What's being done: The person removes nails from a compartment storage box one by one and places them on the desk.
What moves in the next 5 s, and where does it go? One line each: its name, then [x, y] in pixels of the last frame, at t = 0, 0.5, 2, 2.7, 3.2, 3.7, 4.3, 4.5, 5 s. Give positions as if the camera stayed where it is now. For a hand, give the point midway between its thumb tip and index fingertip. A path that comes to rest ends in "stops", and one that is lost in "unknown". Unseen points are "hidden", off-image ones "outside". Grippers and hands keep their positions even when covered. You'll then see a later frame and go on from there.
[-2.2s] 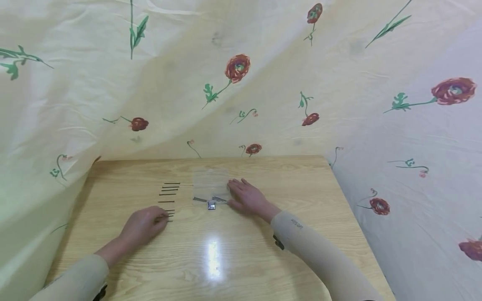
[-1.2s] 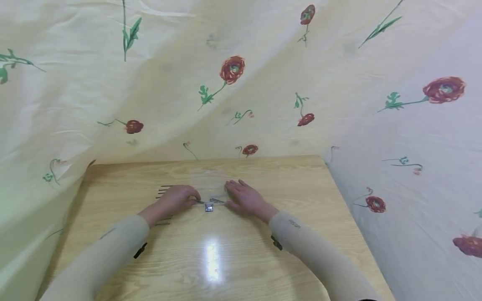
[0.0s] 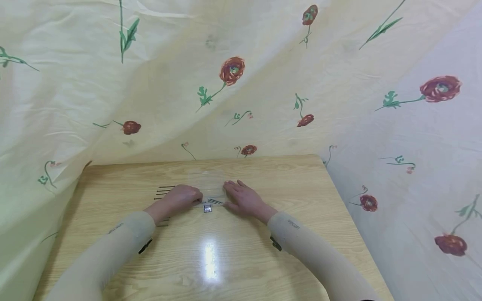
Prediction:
dark metal nail: hidden hidden [157, 215] [154, 230] stops
left hand: [207, 202] [207, 202] [166, 216] [160, 231] [161, 230] [163, 228] [190, 204] [195, 204] [199, 208]

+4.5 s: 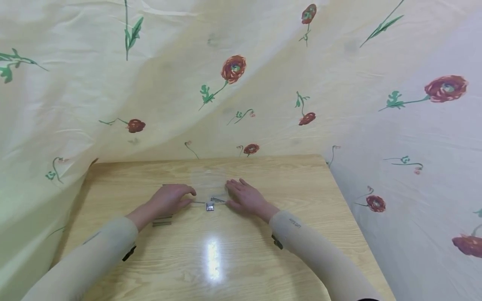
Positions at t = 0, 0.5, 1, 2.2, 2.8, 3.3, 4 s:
dark metal nail: [199, 202] [199, 202] [201, 203] hidden hidden [197, 194] [165, 225]
left hand: [201, 199] [205, 203] [209, 202] [207, 201] [207, 201] [201, 196] [170, 227]

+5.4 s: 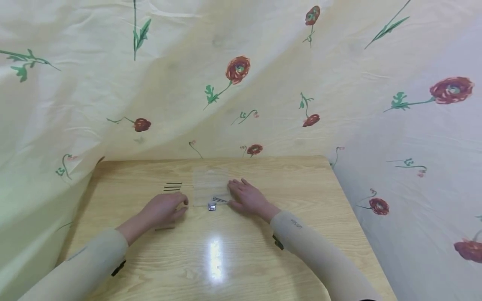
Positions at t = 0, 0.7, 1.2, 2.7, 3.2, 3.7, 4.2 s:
dark metal nail: [220, 199] hidden hidden hidden hidden [221, 195] [194, 198]
left hand: [194, 208] [223, 197] [226, 198] [227, 200] [227, 200] [225, 197] [198, 200]

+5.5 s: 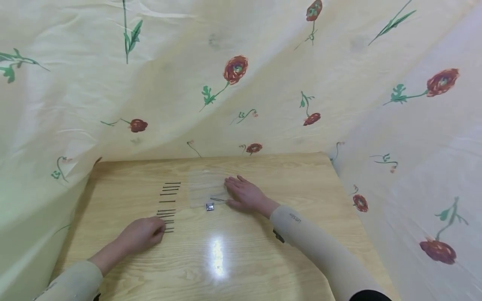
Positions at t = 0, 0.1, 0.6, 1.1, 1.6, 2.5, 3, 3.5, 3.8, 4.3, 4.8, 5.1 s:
dark metal nail: [217, 198] [217, 198] [217, 198] [217, 198] [217, 198] hidden hidden hidden hidden hidden [219, 198] [203, 196]
left hand: [169, 234] [169, 234] [168, 231] [185, 211] [214, 200] [227, 203] [226, 205] [227, 204] [227, 204] [227, 202] [222, 200] [207, 198]

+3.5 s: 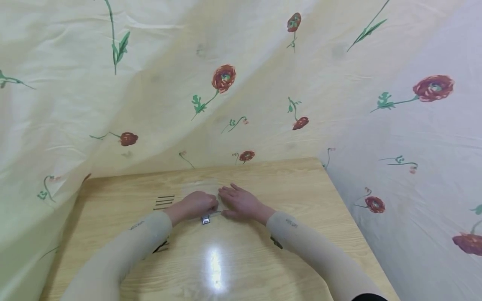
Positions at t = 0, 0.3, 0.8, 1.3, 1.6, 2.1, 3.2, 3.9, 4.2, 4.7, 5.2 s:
dark metal nail: hidden hidden hidden [213, 205] [196, 204] [173, 223] [157, 249] [156, 247] stops
left hand: [221, 211] [222, 211] [221, 209] [216, 207] [201, 206] [178, 224] [161, 250] [158, 249] [167, 242] [198, 209] [212, 208]

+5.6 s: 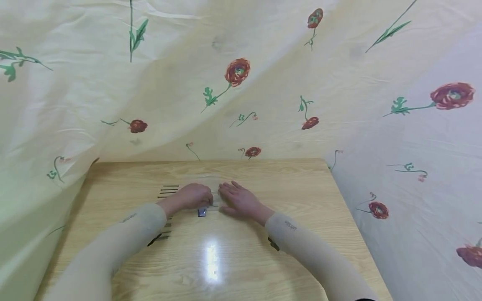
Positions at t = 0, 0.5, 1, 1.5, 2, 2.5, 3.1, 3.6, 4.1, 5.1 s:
dark metal nail: [213, 206] hidden hidden hidden [216, 202] [200, 196] [173, 209] [164, 231] [161, 244] [157, 244]
left hand: [217, 205] [217, 206] [216, 206] [219, 206] [220, 203] [206, 197] [177, 210] [168, 238] [164, 245] [165, 229]

